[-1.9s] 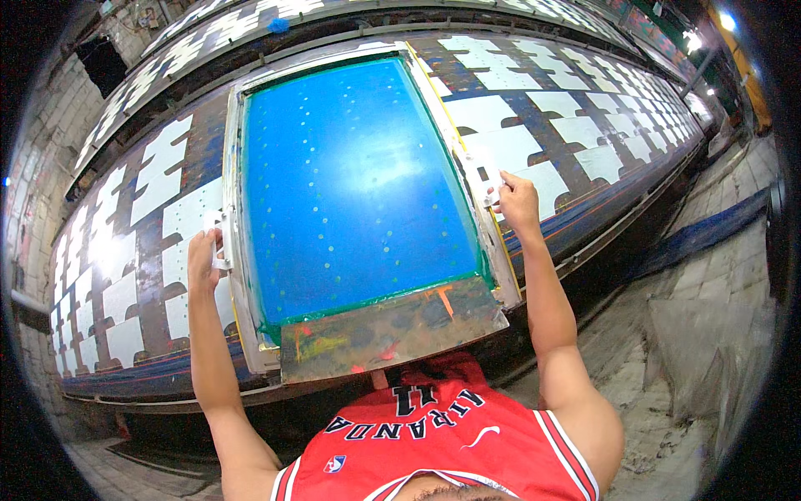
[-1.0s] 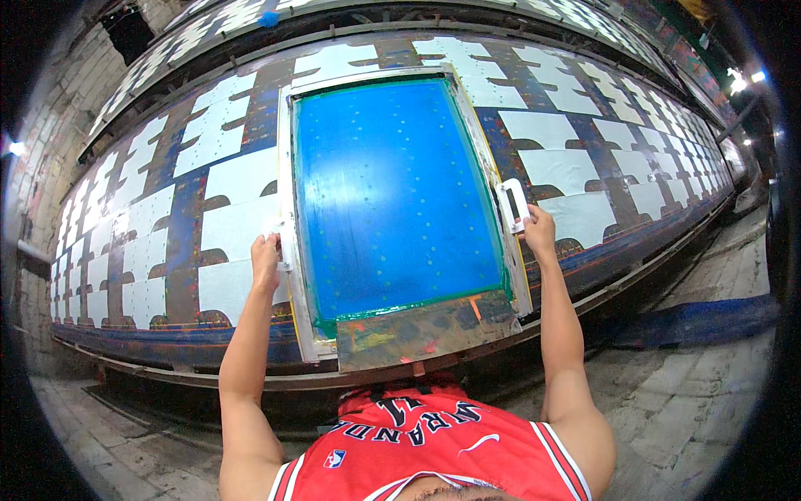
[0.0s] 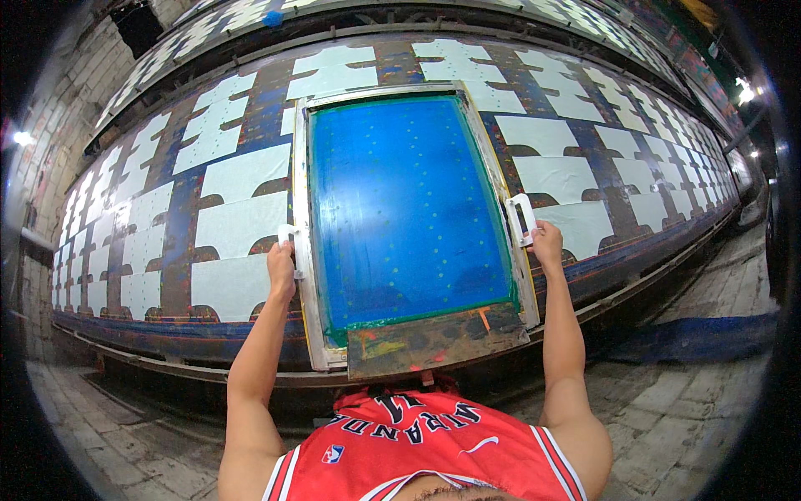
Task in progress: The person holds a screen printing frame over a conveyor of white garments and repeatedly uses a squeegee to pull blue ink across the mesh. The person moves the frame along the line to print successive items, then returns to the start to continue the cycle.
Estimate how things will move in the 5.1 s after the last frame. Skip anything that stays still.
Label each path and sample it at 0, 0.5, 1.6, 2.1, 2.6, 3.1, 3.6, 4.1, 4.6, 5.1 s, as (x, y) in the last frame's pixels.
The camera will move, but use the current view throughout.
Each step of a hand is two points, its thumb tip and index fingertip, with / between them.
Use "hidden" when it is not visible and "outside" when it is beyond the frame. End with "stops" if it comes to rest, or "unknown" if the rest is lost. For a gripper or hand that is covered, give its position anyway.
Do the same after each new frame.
paint-stained wooden squeegee: (436, 342) (435, 342) (432, 346) (434, 342) (433, 320) (434, 322) (437, 339) (424, 272) (400, 147) (396, 104)
left hand: (286, 242)/(295, 247) (286, 241)/(295, 246) (300, 248)/(291, 218) (299, 245)/(291, 221) (293, 250)/(290, 223) (290, 246)/(285, 225) (292, 247)/(296, 221) (291, 251)/(289, 223) (294, 257)/(288, 230) (295, 260)/(288, 233)
right hand: (533, 230)/(532, 224) (531, 231)/(530, 225) (446, 378)/(438, 352) (460, 362)/(442, 338) (450, 333)/(446, 321) (443, 332)/(443, 323) (453, 347)/(448, 335) (433, 280)/(432, 270) (404, 150)/(405, 147) (401, 105)/(401, 101)

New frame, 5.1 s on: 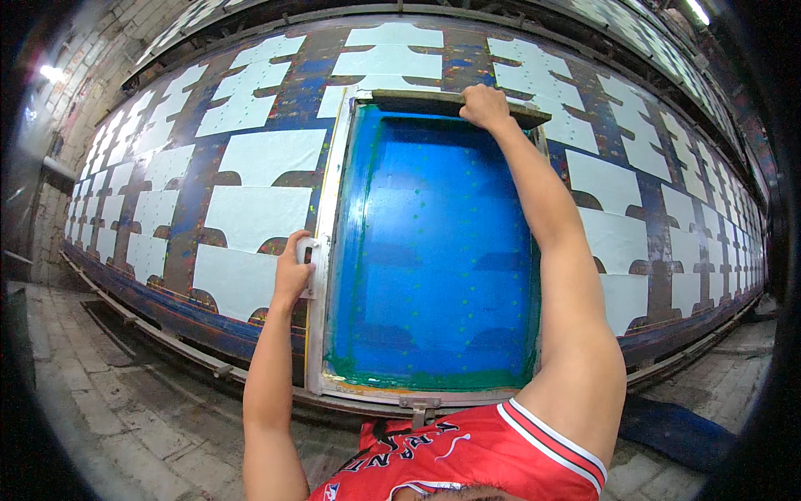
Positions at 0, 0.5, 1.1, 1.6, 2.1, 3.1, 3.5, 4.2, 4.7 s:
metal screen printing frame with blue mesh: (438, 244) (439, 243) (443, 250) (443, 243) (450, 249) (526, 262) (585, 257) (649, 265) (647, 271)
paint-stained wooden squeegee: (463, 106) (462, 144) (452, 345) (437, 398) (434, 382) (487, 407) (542, 395) (620, 380) (612, 386)
left hand: (311, 267)/(308, 235) (311, 266)/(308, 233) (308, 255)/(311, 225) (308, 249)/(303, 220) (304, 243)/(299, 234) (333, 249)/(336, 224) (409, 247)/(411, 210) (543, 271)/(535, 240) (535, 270)/(530, 242)
right hand: (469, 109)/(469, 104) (468, 145)/(470, 141) (455, 354)/(457, 346) (443, 415)/(438, 391) (564, 312)/(570, 306) (613, 322)/(622, 307) (646, 315)/(653, 300) (682, 307)/(684, 294) (682, 317)/(684, 305)

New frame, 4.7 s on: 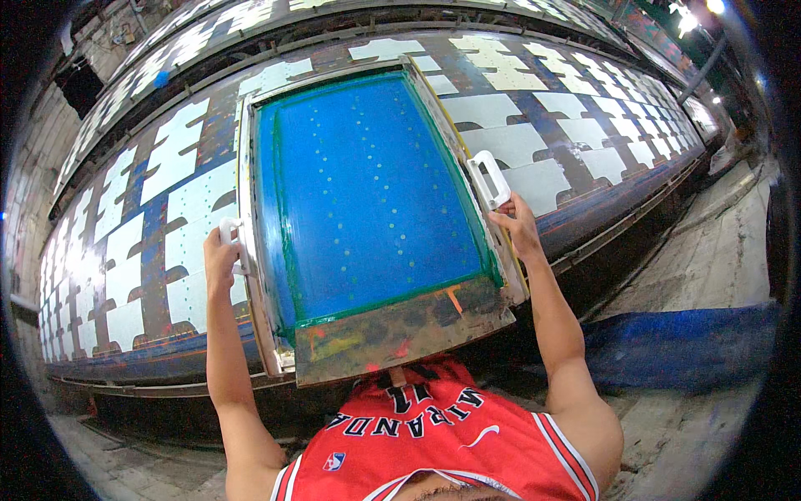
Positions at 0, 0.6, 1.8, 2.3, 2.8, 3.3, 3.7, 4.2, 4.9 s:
metal screen printing frame with blue mesh: (365, 192) (386, 177) (499, 145) (502, 150) (505, 155) (509, 156) (511, 156) (510, 159) (498, 163)
paint-stained wooden squeegee: (403, 333) (419, 309) (542, 244) (545, 250) (547, 254) (550, 253) (551, 251) (550, 252) (562, 242)
left hand: (237, 246)/(233, 227) (251, 223)/(249, 205) (402, 192)/(393, 177) (408, 197)/(399, 184) (412, 203)/(404, 188) (417, 200)/(409, 183) (420, 198)/(411, 182) (422, 199)/(414, 185) (428, 188)/(411, 175)
right hand: (490, 214)/(497, 200) (508, 192)/(510, 182) (576, 167)/(572, 161) (578, 175)/(574, 166) (580, 177)/(576, 169) (581, 179)/(577, 171) (583, 177)/(579, 171) (580, 177)/(577, 173) (578, 235)/(571, 215)

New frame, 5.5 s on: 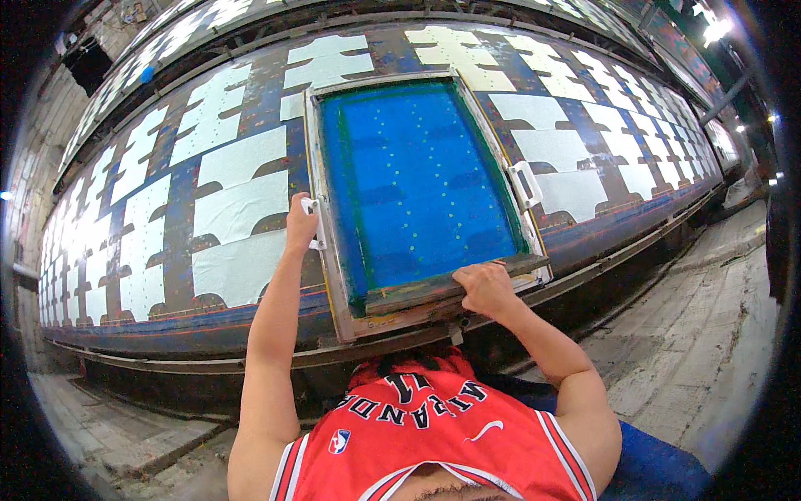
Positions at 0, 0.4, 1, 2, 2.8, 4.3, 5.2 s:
metal screen printing frame with blue mesh: (417, 185) (415, 185) (411, 184) (409, 186) (414, 186) (418, 183) (423, 168)
paint-stained wooden squeegee: (457, 283) (461, 299) (428, 182) (395, 83) (444, 220) (441, 304) (446, 301)
left hand: (312, 213)/(306, 193) (312, 211)/(307, 195) (312, 216)/(305, 201) (306, 227)/(302, 206) (311, 214)/(302, 200) (297, 221)/(286, 224) (288, 217)/(278, 220)
right hand: (469, 291)/(463, 279) (474, 304)/(471, 294) (438, 189)/(433, 181) (400, 84)/(399, 81) (451, 225)/(449, 220) (524, 206)/(524, 191) (534, 204)/(530, 186)

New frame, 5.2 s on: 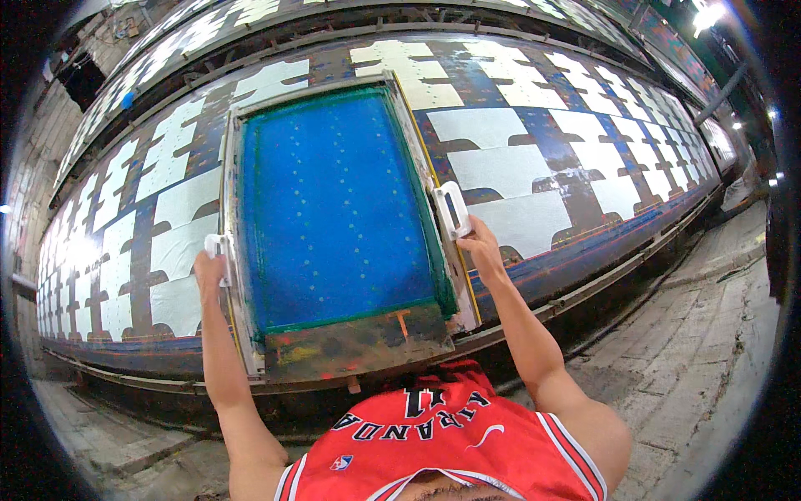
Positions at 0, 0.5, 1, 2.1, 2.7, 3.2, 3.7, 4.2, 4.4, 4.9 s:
metal screen printing frame with blue mesh: (335, 208) (404, 169) (521, 184) (538, 171) (581, 159) (590, 163) (596, 169) stops
paint-stained wooden squeegee: (359, 346) (427, 322) (551, 311) (561, 293) (610, 253) (619, 246) (624, 250) stops
left hand: (222, 256)/(215, 258) (245, 217)/(237, 212) (363, 218)/(354, 205) (397, 186)/(387, 178) (485, 174)/(477, 162) (515, 184)/(506, 174) (530, 191)/(520, 184) (541, 191)/(532, 183) stops
right hand: (461, 242)/(460, 220) (531, 210)/(534, 181) (612, 217)/(608, 196) (621, 210)/(617, 192) (637, 186)/(631, 173) (640, 183)/(634, 176) (645, 189)/(639, 180) stops

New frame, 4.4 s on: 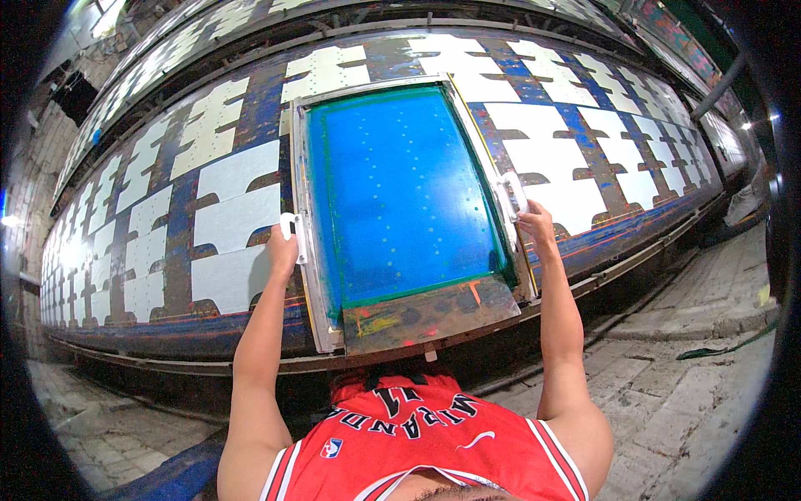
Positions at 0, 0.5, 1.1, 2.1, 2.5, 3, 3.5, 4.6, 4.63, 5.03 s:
paint-stained wooden squeegee: (429, 317) (434, 316) (433, 317) (432, 316) (432, 315) (432, 315) (432, 307) (437, 281) (435, 273) (407, 166)
left hand: (292, 235)/(285, 227) (296, 236)/(289, 228) (305, 239)/(292, 225) (296, 234)/(291, 211) (295, 230)/(285, 218) (293, 235)/(283, 219) (296, 230)/(287, 211) (298, 233)/(293, 216) stops
right hand: (520, 213)/(523, 199) (524, 212)/(524, 201) (489, 253)/(494, 233) (510, 233)/(514, 215) (517, 199)/(514, 184) (473, 274)/(475, 253) (459, 315)/(448, 299) (455, 289)/(454, 279) (452, 279)/(451, 269) (420, 167)/(421, 163)

